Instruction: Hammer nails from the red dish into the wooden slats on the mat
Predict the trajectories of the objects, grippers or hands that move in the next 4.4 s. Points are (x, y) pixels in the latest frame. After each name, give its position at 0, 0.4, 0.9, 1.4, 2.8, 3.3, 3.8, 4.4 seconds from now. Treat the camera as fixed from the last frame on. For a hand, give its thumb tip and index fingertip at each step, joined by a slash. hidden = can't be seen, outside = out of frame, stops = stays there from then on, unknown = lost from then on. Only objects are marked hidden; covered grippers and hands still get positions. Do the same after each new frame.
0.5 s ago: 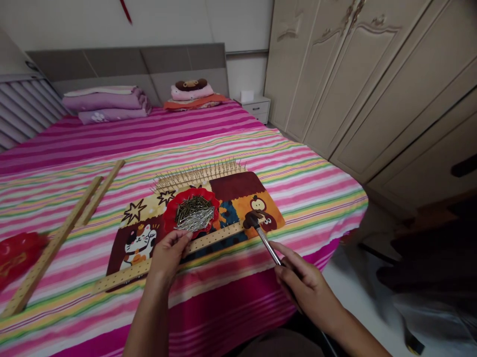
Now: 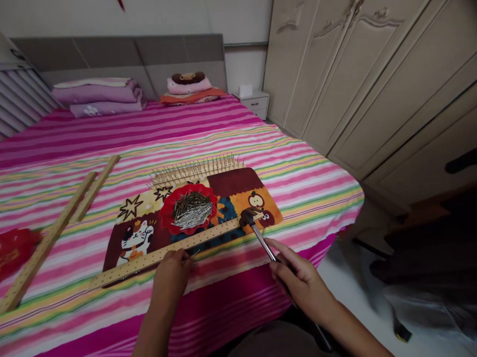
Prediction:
steel-shaft claw hammer: (267, 248) (269, 248) (270, 248) (269, 250) (248, 245) (261, 250) (264, 252) (263, 254)
small metal nail: (195, 254) (210, 243) (211, 227) (215, 226) (213, 228) hidden hidden hidden
small metal nail: hidden hidden hidden hidden hidden hidden (194, 223) (208, 227)
left hand: (186, 260)/(189, 263) (212, 249)/(212, 248) (214, 226)/(211, 227) (216, 225)/(215, 227) (210, 228)/(212, 226) (188, 220)/(190, 222) (198, 223)/(194, 221) (208, 227)/(206, 226)
right hand: (271, 261)/(262, 240) (274, 259)/(264, 239) (273, 258)/(264, 238) (271, 260)/(262, 239) (255, 259)/(245, 235) (267, 261)/(256, 241) (270, 265)/(259, 243) (268, 265)/(257, 244)

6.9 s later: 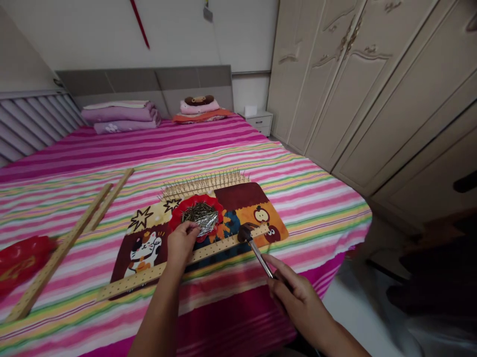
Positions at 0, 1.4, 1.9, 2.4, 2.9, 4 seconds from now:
steel-shaft claw hammer: (264, 266) (262, 271) (262, 269) (257, 271) (227, 264) (257, 262)
small metal nail: (199, 228) (192, 257) (208, 243) (211, 245) (210, 248) hidden
left hand: (199, 227)/(198, 228) (192, 258)/(192, 260) (211, 244)/(208, 244) (210, 246)/(211, 247) (210, 247)/(211, 250) (198, 235)/(200, 232)
right hand: (269, 277)/(259, 255) (267, 281)/(257, 260) (267, 279)/(257, 258) (262, 281)/(250, 260) (235, 275)/(219, 253) (262, 272)/(253, 251)

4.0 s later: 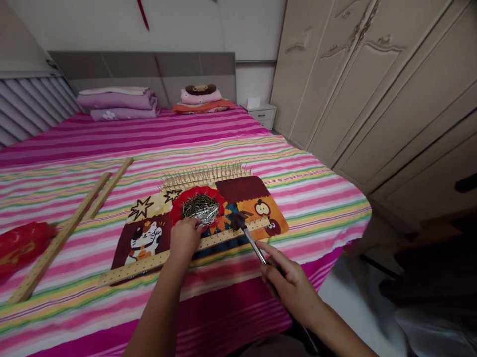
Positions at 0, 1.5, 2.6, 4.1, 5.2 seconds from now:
small metal nail: (201, 224) (189, 232) (203, 236) hidden hidden
small metal nail: hidden hidden hidden (192, 231) (184, 241)
left hand: (198, 225)/(200, 223) (189, 233)/(186, 228) (206, 234)/(201, 235) (195, 232)/(196, 228) (183, 246)/(182, 238)
right hand: (262, 263)/(253, 243) (263, 270)/(255, 248) (264, 270)/(254, 251) (264, 266)/(255, 244) (265, 275)/(255, 253)

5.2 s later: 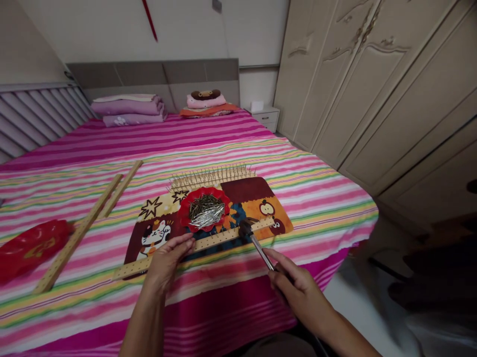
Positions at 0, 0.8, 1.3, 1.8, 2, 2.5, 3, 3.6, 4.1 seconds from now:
steel-shaft claw hammer: (265, 258) (264, 260) (239, 256) (225, 252) (243, 250) (271, 256) (270, 259) (264, 261) (265, 263)
small metal nail: (193, 238) (203, 235) (206, 238) (206, 239) (206, 239) hidden hidden hidden hidden
small metal nail: hidden hidden hidden hidden hidden hidden (206, 215) (189, 238) (192, 240)
left hand: (192, 242)/(191, 235) (205, 234)/(202, 233) (207, 239)/(207, 238) (207, 239)/(207, 241) (206, 239)/(206, 238) (202, 222)/(204, 224) (205, 219)/(206, 220) (190, 237)/(185, 233) (194, 238)/(189, 237)
right hand: (270, 270)/(260, 250) (269, 271)/(259, 251) (245, 266)/(232, 245) (231, 260)/(216, 241) (248, 261)/(236, 240) (277, 267)/(266, 249) (275, 271)/(265, 252) (270, 275)/(261, 254) (270, 275)/(260, 254)

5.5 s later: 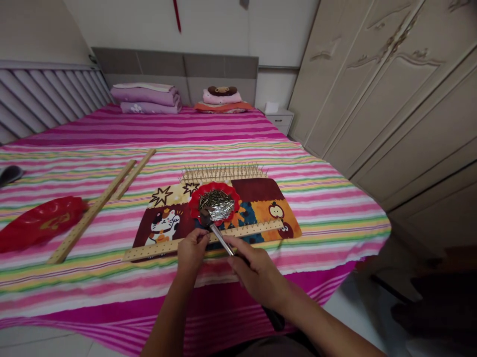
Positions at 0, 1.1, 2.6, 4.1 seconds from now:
steel-shaft claw hammer: (227, 249) (279, 257) (269, 264) (224, 252)
small metal nail: hidden (213, 208) (196, 236) (203, 237)
left hand: (209, 235)/(209, 237) (212, 214)/(215, 216) (197, 235)/(194, 232) (203, 236)/(203, 238)
right hand: (232, 259)/(218, 237) (286, 272)/(274, 251) (275, 278)/(264, 257) (228, 260)/(215, 239)

